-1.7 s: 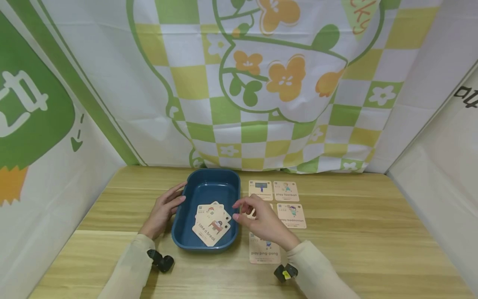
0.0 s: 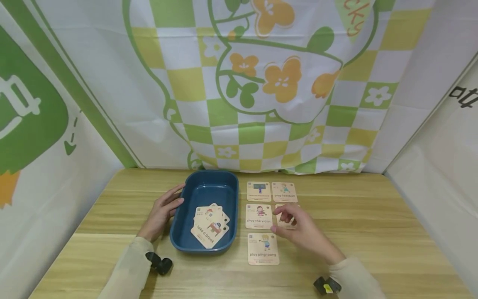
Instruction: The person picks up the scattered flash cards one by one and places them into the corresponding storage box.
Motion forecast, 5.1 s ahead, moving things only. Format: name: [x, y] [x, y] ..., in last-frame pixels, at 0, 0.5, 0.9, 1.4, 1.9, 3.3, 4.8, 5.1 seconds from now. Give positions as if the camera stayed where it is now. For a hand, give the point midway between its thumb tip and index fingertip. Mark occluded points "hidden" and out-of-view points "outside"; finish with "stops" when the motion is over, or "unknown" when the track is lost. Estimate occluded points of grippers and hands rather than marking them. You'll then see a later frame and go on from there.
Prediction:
play ping-pong flash card: [263, 248] [263, 248] [263, 248] [263, 248] [263, 249] [265, 238] [254, 206] [243, 206]
right hand: [265, 221] [262, 238] [263, 245] [264, 248] [264, 248] [267, 229] [261, 201] [250, 201]

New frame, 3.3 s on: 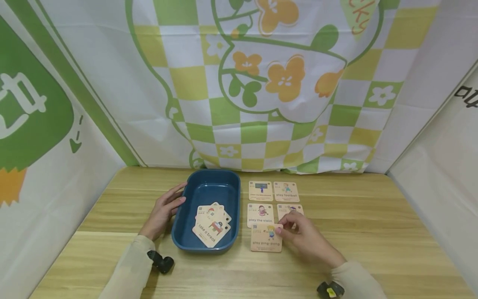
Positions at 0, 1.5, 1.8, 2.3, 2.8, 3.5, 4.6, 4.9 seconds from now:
play ping-pong flash card: [267, 238] [257, 206] [246, 206] [228, 208] [220, 209] [221, 220] [215, 226] [215, 226]
right hand: [269, 229] [264, 201] [253, 201] [235, 201] [226, 203] [225, 213] [238, 212] [251, 211]

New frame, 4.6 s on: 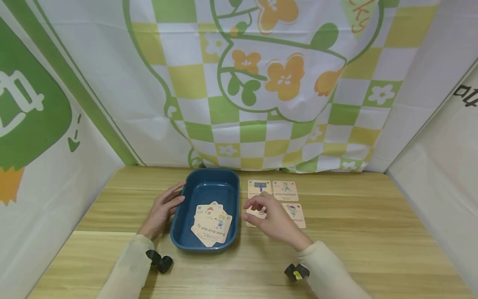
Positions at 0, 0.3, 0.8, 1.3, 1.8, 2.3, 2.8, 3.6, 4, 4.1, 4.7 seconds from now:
right hand: [237, 211] [250, 210] [268, 208] [280, 209] [285, 210] [289, 214] stops

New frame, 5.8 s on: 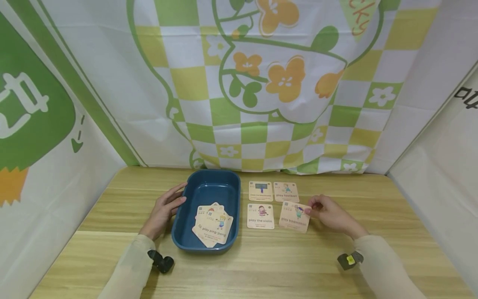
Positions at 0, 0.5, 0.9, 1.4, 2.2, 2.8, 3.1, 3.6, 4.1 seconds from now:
play badminton flash card: [295, 217] [296, 216] [296, 206] [290, 199] [267, 198] [244, 204] [234, 206] [223, 210] [222, 216]
right hand: [297, 209] [298, 208] [299, 200] [295, 194] [274, 193] [248, 198] [238, 198] [228, 202] [228, 209]

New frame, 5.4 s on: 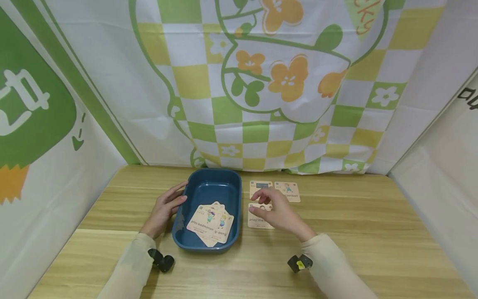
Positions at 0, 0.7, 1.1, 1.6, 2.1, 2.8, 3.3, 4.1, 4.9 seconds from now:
play the violin flash card: [261, 216] [261, 216] [261, 216] [261, 216] [263, 216] [264, 216] [267, 215] [266, 207] [262, 195]
right hand: [244, 204] [259, 204] [259, 212] [260, 215] [261, 215] [266, 210] [269, 208] [268, 203] [267, 193]

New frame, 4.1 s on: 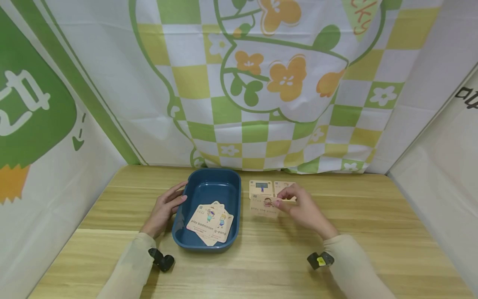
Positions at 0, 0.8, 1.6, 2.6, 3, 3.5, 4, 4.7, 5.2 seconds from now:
play the violin flash card: [265, 206] [261, 194] [224, 207] [212, 224] stops
right hand: [268, 202] [266, 192] [230, 201] [228, 212] [230, 211] [249, 207] [267, 206] [280, 194] [282, 188]

